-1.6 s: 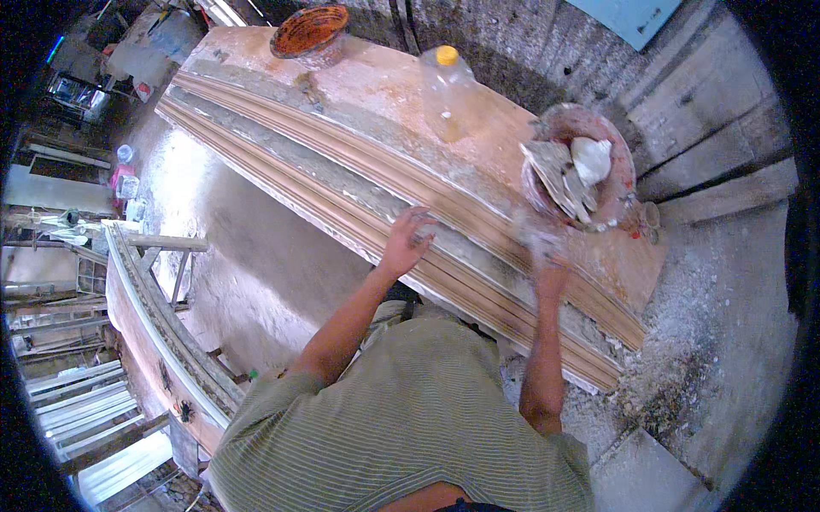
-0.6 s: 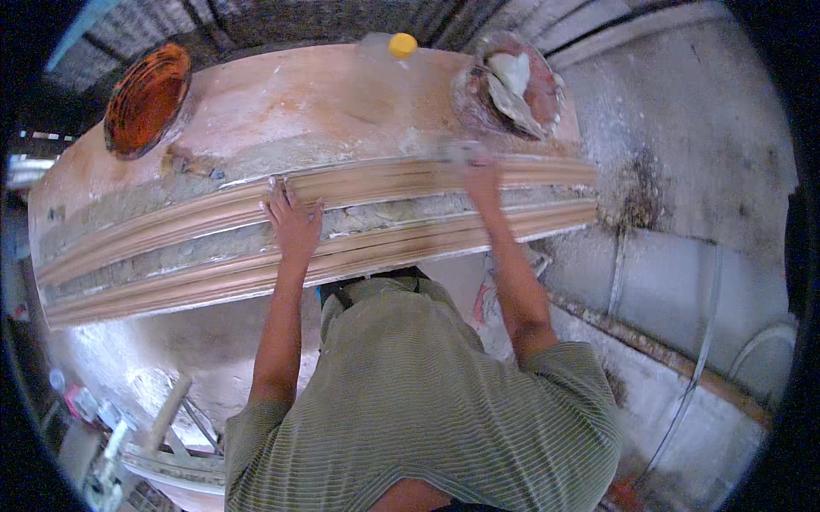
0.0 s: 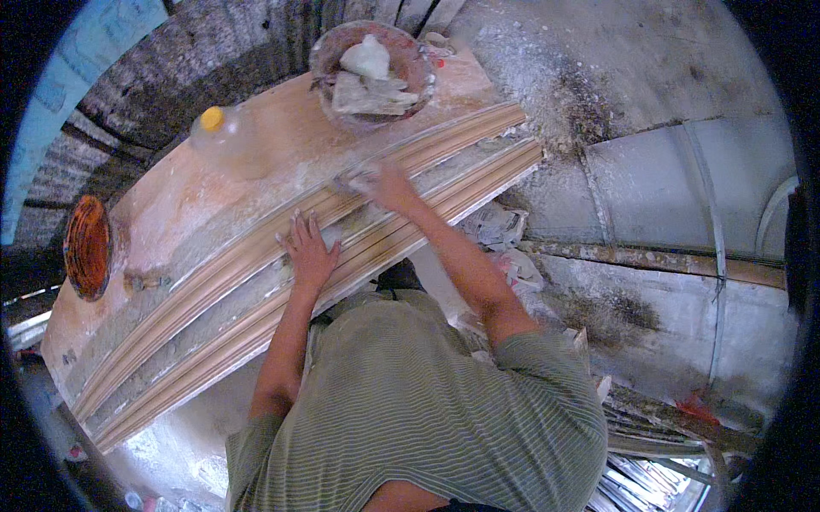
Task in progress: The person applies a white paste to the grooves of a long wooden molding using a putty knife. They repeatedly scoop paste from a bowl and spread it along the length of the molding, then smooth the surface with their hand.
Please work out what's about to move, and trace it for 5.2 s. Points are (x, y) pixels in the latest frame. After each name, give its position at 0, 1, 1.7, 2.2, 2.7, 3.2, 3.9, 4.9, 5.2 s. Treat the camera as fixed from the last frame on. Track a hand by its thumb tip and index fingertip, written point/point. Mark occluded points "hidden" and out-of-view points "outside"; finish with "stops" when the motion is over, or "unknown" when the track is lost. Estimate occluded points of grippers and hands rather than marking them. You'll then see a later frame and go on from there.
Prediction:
small plaster-crusted brush: (355, 183) (535, 112) (531, 155) (472, 143) (216, 242) (175, 221) (174, 228) stops
paintbrush with yellow bristles: (145, 278) (145, 278) (145, 278) (145, 278) (145, 278) (145, 278) (144, 260) (89, 255) (91, 255)
metal putty knife: hidden hidden hidden hidden (70, 365) (70, 365) (70, 365) (89, 359) (112, 367)
left hand: (335, 243)/(309, 214) (447, 185)/(434, 157) (463, 206)/(451, 187) (409, 248)/(399, 233) (312, 362)/(299, 357) (241, 411)/(232, 403) (122, 398)/(120, 391) (101, 375)/(104, 364) (148, 379)/(139, 366)
right hand: (369, 177)/(383, 166) (522, 113)/(530, 116) (538, 160)/(545, 153) (474, 136)/(481, 128) (236, 203)/(235, 202) (159, 238)/(161, 219) (175, 253)/(182, 233) (115, 233)/(118, 228) (116, 231)/(117, 227)

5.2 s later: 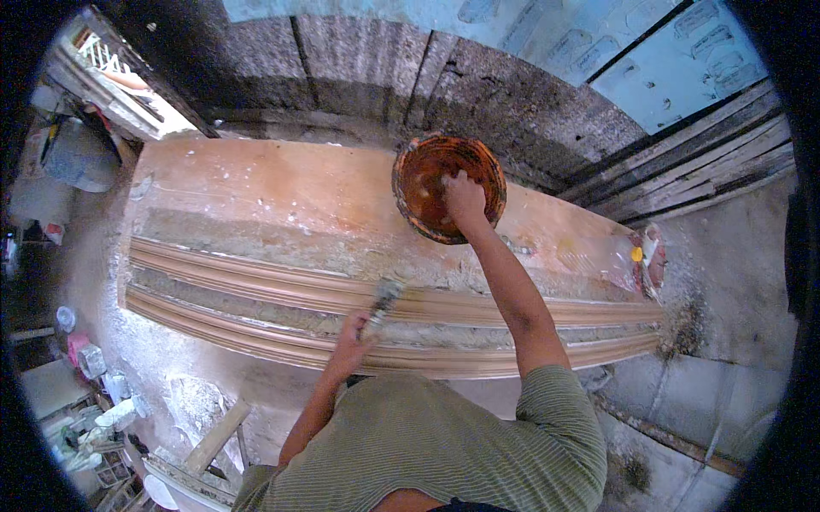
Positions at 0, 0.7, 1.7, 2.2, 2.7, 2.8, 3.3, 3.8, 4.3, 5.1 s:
paintbrush with yellow bristles: (439, 187) (464, 194) (309, 375) (218, 415) (464, 423) (462, 426) (615, 436) (683, 389) (682, 360) (676, 315)
metal putty knife: (381, 306) (419, 325) (346, 417) (348, 465) (430, 479) (451, 474) (507, 473) (570, 456) (590, 433) (541, 456)
left hand: (376, 336)/(366, 314) (410, 334)/(407, 308) (363, 409)/(352, 394) (364, 448)/(352, 441) (431, 464)/(424, 459) (450, 460)/(444, 455) (499, 462)/(495, 458) (555, 449)/(553, 447) (572, 434)/(568, 427) (531, 445)/(527, 440)
right hand: (453, 190)/(452, 186) (472, 191)/(473, 185) (298, 306)/(307, 306) (215, 371)/(239, 378) (413, 377)/(418, 377) (447, 370)/(454, 372) (593, 395)/(588, 390) (653, 371)/(649, 367) (670, 363)/(672, 360) (668, 314)/(668, 312)

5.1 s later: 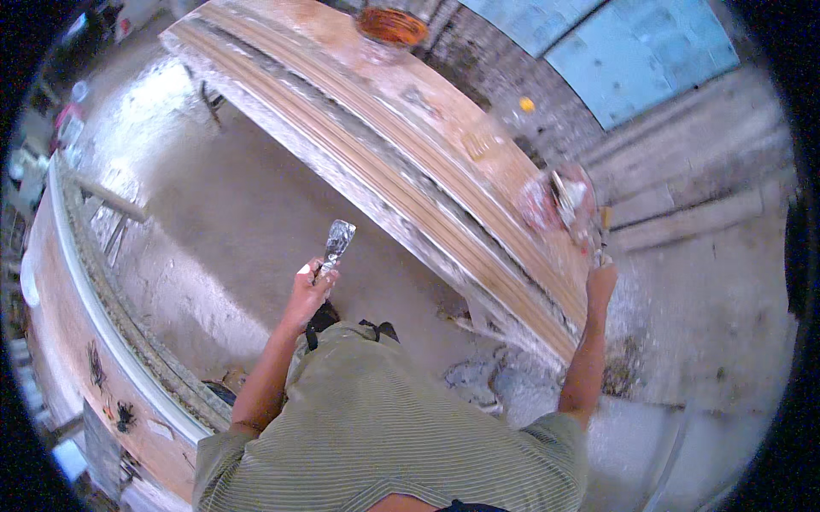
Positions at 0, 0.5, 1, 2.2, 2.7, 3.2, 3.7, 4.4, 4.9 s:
paintbrush with yellow bristles: (603, 233) (495, 108) (314, 12) outside (253, 23) (306, 50) (231, 14) (246, 38) (261, 44)
metal putty knife: (334, 247) (263, 147) (199, 65) (172, 22) (201, 18) (205, 18) (180, 17) (179, 18) (205, 16)
left hand: (337, 272)/(338, 267) (261, 169)/(264, 167) (197, 76)/(198, 77) (171, 26)/(173, 28) (193, 25)/(195, 27) (195, 27)/(199, 27) (174, 23)/(178, 24) (173, 23)/(176, 25) (195, 22)/(198, 24)
right hand: (596, 263)/(597, 267) (460, 112)/(465, 117) (315, 20)/(321, 28) outside (249, 24)/(254, 25) (302, 47)/(315, 51) (228, 11)/(243, 16) (240, 39)/(247, 42) (258, 40)/(269, 47)

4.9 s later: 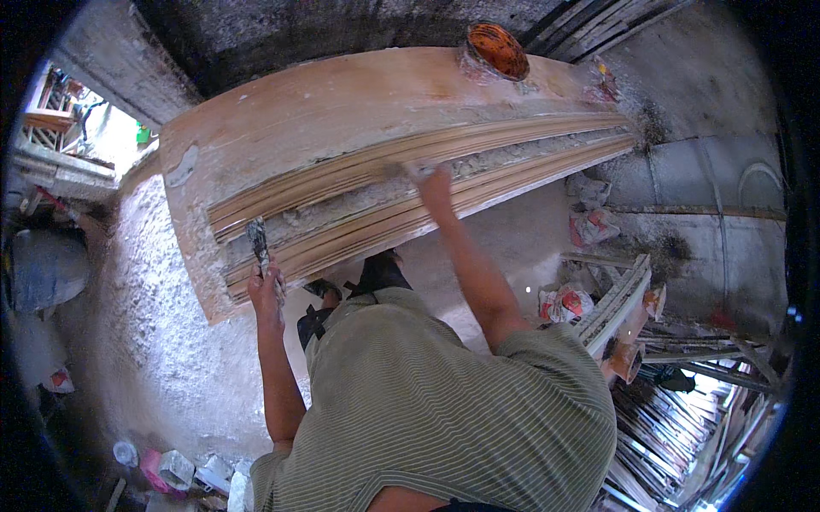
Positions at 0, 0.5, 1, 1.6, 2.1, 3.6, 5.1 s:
paintbrush with yellow bristles: (407, 170) (442, 164) (550, 132) (525, 134) (575, 132) hidden (570, 115)
metal putty knife: (259, 244) (316, 216) (438, 184) (499, 215) (530, 168) (618, 135) (575, 180)
left hand: (275, 265)/(273, 260) (332, 229)/(328, 228) (451, 203)/(443, 200) (512, 226)/(504, 223) (540, 177)/(532, 175) (623, 144)/(617, 142) (583, 186)/(579, 184)
right hand: (403, 171)/(421, 163) (442, 169)/(444, 162) (557, 137)/(559, 139) (531, 135)/(531, 134) (576, 135)/(575, 131) (628, 124)/(630, 125) (569, 115)/(566, 110)

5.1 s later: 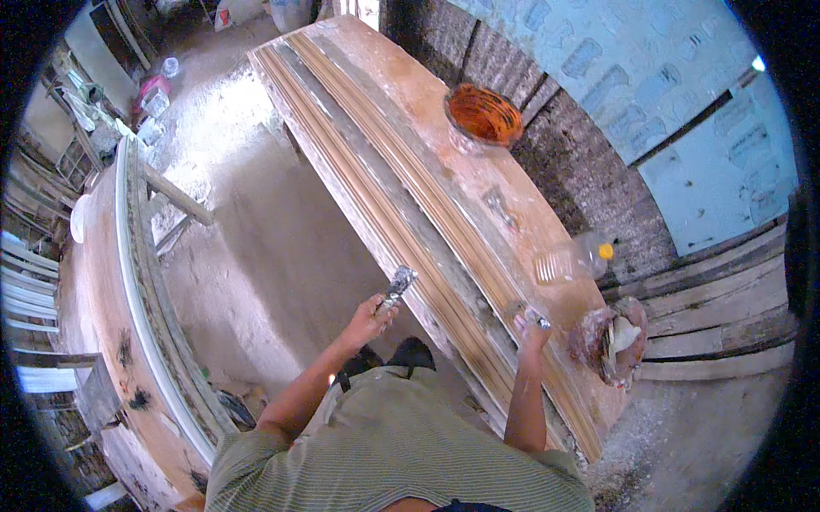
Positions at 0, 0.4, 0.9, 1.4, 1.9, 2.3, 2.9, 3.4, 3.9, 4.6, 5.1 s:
paintbrush with yellow bristles: (528, 316) (442, 196) (347, 85) (312, 44) (317, 48) (445, 203) (364, 98) (307, 35) (326, 53) (421, 160) (525, 311)
metal putty knife: (397, 288) (337, 182) (285, 102) (274, 75) (265, 74) (312, 83) (284, 90) (252, 84) (258, 83) (285, 188) (400, 321)
left hand: (396, 310)/(398, 307) (334, 197)/(337, 198) (282, 111)/(285, 115) (269, 82)/(272, 83) (261, 80)/(262, 85) (301, 93)/(307, 93) (279, 98)/(283, 100) (249, 89)/(253, 91) (256, 90)/(260, 93) (286, 210)/(290, 208) (396, 345)/(397, 337)
right hand: (527, 312)/(532, 308) (441, 193)/(446, 193) (346, 79)/(351, 82) (312, 41)/(317, 42) (317, 45)/(320, 51) (443, 198)/(459, 209) (360, 93)/(369, 95) (307, 32)/(313, 33) (324, 50)/(329, 55) (420, 162)/(427, 169) (517, 313)/(528, 316)

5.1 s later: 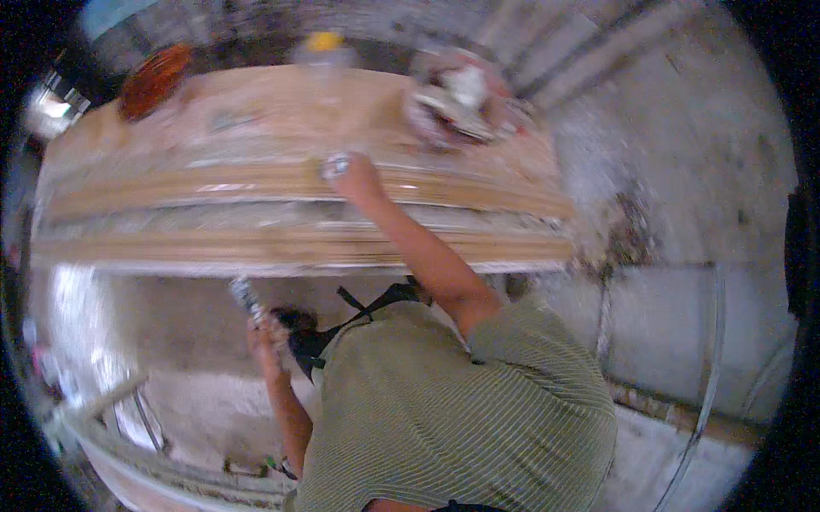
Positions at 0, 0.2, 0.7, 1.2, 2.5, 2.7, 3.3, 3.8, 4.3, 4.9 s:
paintbrush with yellow bristles: (334, 166) (438, 176) (585, 202) (561, 204) (113, 174) (75, 189) (52, 210) (99, 182) (193, 180) (404, 189)
metal putty knife: (247, 300) (293, 272) (447, 215) (446, 217) (107, 313) (81, 305) (72, 292) (83, 305) (183, 319) (369, 237)
left hand: (265, 320)/(263, 311) (312, 290)/(306, 285) (462, 239)/(450, 232) (462, 241)/(451, 239) (115, 323)/(118, 318) (85, 314)/(88, 311) (75, 297)/(79, 297) (91, 314)/(94, 307) (196, 327)/(200, 324) (379, 261)/(372, 258)
right hand: (329, 176)/(344, 166) (440, 181)/(451, 176) (580, 204)/(585, 206) (555, 201)/(564, 195) (111, 173)/(114, 170) (72, 192)/(74, 191) (50, 212)/(51, 211) (95, 186)/(101, 180) (189, 179)/(208, 168) (398, 191)/(403, 190)

